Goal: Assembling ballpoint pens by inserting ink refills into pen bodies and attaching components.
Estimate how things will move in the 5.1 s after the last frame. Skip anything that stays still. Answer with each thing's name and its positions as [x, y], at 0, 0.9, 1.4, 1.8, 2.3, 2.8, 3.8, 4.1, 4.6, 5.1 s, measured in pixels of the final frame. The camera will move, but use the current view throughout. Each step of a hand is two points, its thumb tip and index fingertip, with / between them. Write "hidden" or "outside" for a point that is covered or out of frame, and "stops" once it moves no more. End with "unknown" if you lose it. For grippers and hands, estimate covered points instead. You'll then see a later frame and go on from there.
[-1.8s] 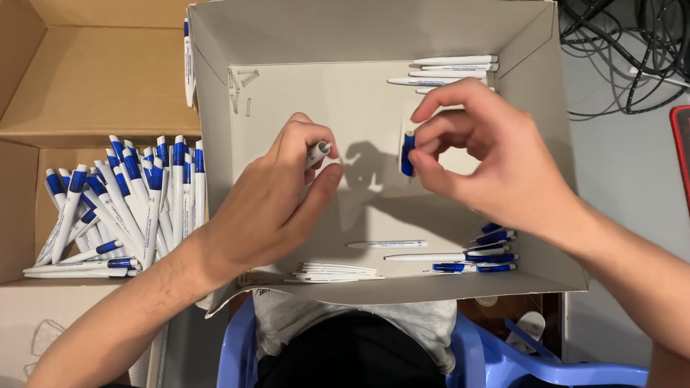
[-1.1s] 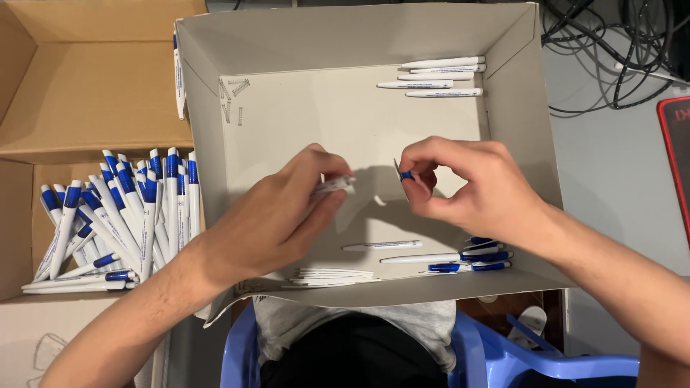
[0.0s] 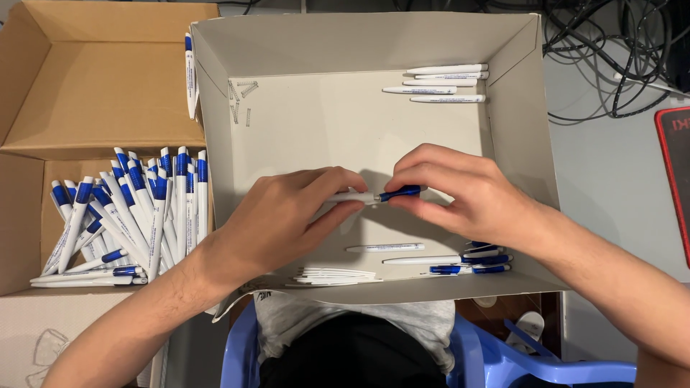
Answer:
white pen barrel: [336, 197] [342, 202] [341, 196] [346, 198] [344, 199] [349, 200] [348, 202] [348, 199] [351, 203] [346, 196]
blue pen cap with white clip: [403, 193] [400, 194] [395, 193] [392, 194] [394, 195] [390, 199] [390, 199] [390, 200] [388, 202] [394, 192]
left hand: [356, 204]/[356, 189] [367, 220]/[368, 191] [360, 203]/[368, 189] [359, 209]/[370, 183] [359, 207]/[369, 184] [364, 211]/[369, 191] [367, 217]/[363, 193] [363, 208]/[363, 193] [367, 213]/[370, 196] [362, 203]/[359, 194]
right hand: [392, 203]/[388, 189] [384, 205]/[385, 194] [399, 207]/[387, 188] [402, 194]/[385, 187] [398, 212]/[385, 187] [401, 201]/[394, 205] [405, 195]/[405, 209] [404, 200]/[403, 211] [397, 205]/[392, 211] [402, 204]/[385, 186]

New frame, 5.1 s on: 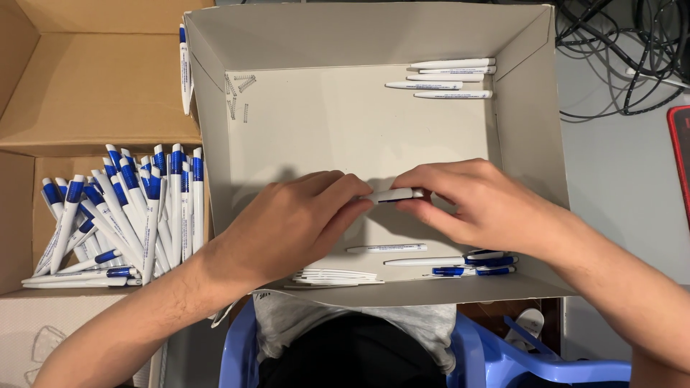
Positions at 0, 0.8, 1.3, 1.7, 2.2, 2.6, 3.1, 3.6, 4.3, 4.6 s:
white pen barrel: [347, 198] [349, 199] [355, 205] [351, 202] [354, 204] [355, 207] [355, 208] [359, 208] [356, 203] [361, 209]
blue pen cap with white clip: [398, 194] [396, 196] [393, 204] [402, 196] [402, 204] [395, 206] [406, 204] [408, 207] [402, 203] [401, 208]
left hand: [364, 206]/[361, 196] [361, 208]/[365, 192] [367, 213]/[374, 199] [365, 210]/[370, 194] [369, 213]/[357, 205] [370, 221]/[369, 202] [374, 225]/[368, 200] [371, 217]/[379, 201] [371, 213]/[369, 202] [365, 212]/[373, 206]
right hand: [406, 206]/[388, 188] [402, 221]/[386, 180] [407, 203]/[403, 208] [404, 209]/[394, 191] [399, 218]/[395, 192] [404, 202]/[436, 215] [400, 214]/[402, 207] [402, 217]/[393, 197] [405, 208]/[389, 200] [405, 209]/[393, 200]

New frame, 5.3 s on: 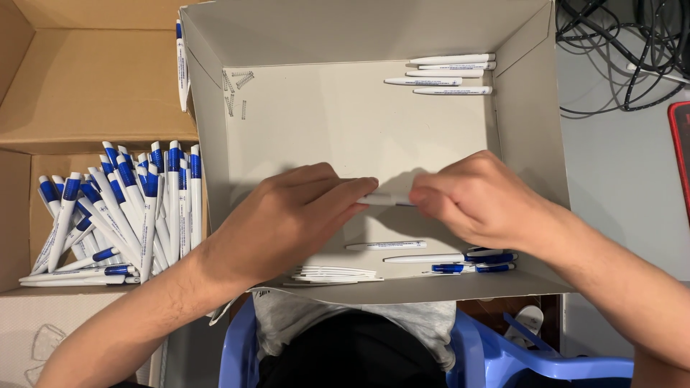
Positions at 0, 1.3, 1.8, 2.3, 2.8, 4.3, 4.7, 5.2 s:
white pen barrel: [361, 199] [154, 29] [164, 83] [174, 73] stops
blue pen cap with white clip: [402, 200] outside [169, 58] [165, 31] stops
thin white ink refill: hidden hidden hidden hidden hidden hidden [356, 213] [409, 169]
left hand: [360, 206]/[369, 186] [148, 48]/[144, 38] [167, 91]/[166, 101] [166, 90]/[166, 91] [241, 108]/[238, 92] [238, 105]/[256, 110] [234, 104]/[257, 111] [287, 110]/[291, 96]
right hand: [419, 189]/[435, 212] [408, 193]/[401, 200] [402, 220]/[418, 216] [411, 235]/[424, 233] [377, 248]/[384, 259] [344, 268]/[359, 264] [371, 236]/[371, 231] [421, 181]/[418, 182]

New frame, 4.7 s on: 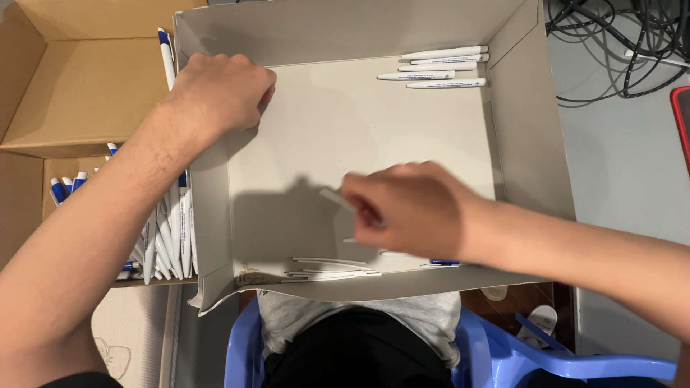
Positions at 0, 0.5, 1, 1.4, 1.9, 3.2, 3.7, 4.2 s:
thin white ink refill: [347, 205] [400, 160] [400, 160] [404, 153] [396, 175] [387, 181] [367, 193] [367, 200]
small metal spring: hidden [304, 85] [310, 85] [339, 92] [345, 178] [359, 184] hidden hidden
left hand: [230, 104]/[252, 111] [280, 107]/[284, 95] [290, 80]/[293, 88] [322, 89]/[321, 93] [334, 182]/[331, 181] [346, 192]/[350, 167] [348, 198]/[340, 199] [351, 197]/[342, 207]
right hand: [363, 228]/[363, 222] [411, 172]/[409, 173] [415, 168]/[413, 168] [419, 162]/[412, 158] [408, 173]/[400, 178] [396, 183]/[385, 180] [388, 192]/[377, 189] [391, 195]/[379, 198]

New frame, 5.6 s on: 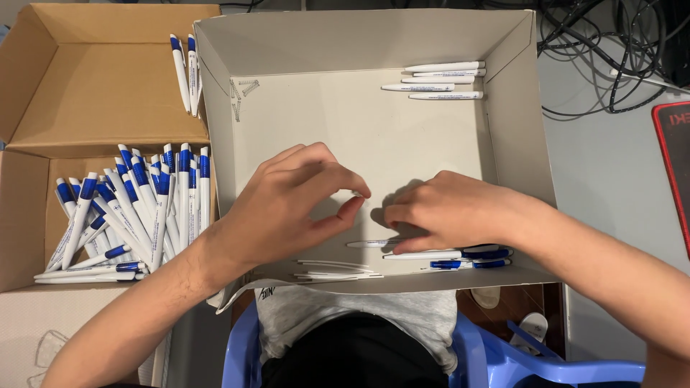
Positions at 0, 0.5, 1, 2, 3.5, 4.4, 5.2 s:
white pen barrel: [379, 244] [386, 232] [469, 132] [437, 155] [393, 169] [401, 164] [395, 173]
thin white ink refill: hidden [357, 195] [346, 162] [363, 175] hidden hidden hidden
small metal spring: hidden [381, 193] [364, 152] hidden hidden hidden hidden
left hand: [359, 197]/[361, 193] [367, 197]/[363, 196] [346, 162]/[346, 165] [354, 176]/[353, 174] [292, 120]/[284, 93] [262, 235]/[274, 251] [248, 261]/[262, 278]
right hand: [393, 256]/[398, 227] [403, 232]/[416, 226] [430, 150]/[436, 134] [411, 172]/[411, 158] [402, 184]/[397, 175] [404, 181]/[412, 172] [405, 190]/[404, 177]

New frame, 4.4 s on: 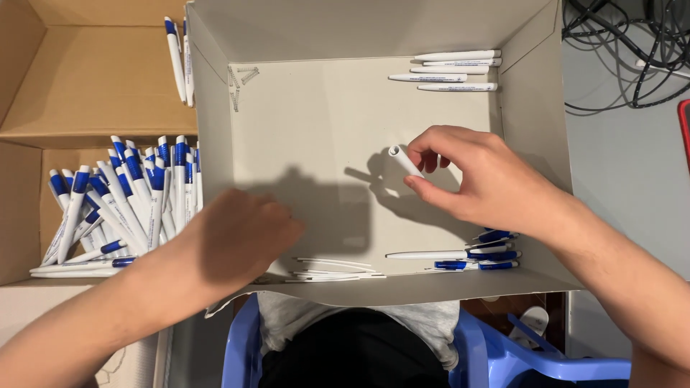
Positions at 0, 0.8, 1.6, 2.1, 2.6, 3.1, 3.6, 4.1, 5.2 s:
white pen barrel: [408, 164] [400, 174] [402, 172] [402, 174] [400, 182] [399, 187] [393, 195] [380, 189] [379, 183]
small beige click plunger: hidden hidden hidden [351, 162] [365, 169] [375, 180] [378, 190] [382, 199] hidden
blue pen cap with white clip: hidden hidden hidden hidden hidden hidden hidden [489, 235] [404, 207]
left hand: [261, 232]/[273, 249] [247, 257]/[261, 275] [290, 205]/[284, 221] [351, 169]/[351, 168] [367, 180]/[376, 163] [370, 184]/[379, 171] [387, 216]/[396, 211] [380, 211]/[378, 204] [386, 218]/[396, 203]
right hand: [410, 181]/[419, 171] [410, 190]/[410, 177] [413, 189]/[413, 178] [410, 194]/[405, 181] [408, 200]/[408, 188] [407, 202]/[403, 191] [399, 218]/[388, 196] [505, 209]/[485, 216] [405, 221]/[400, 205]

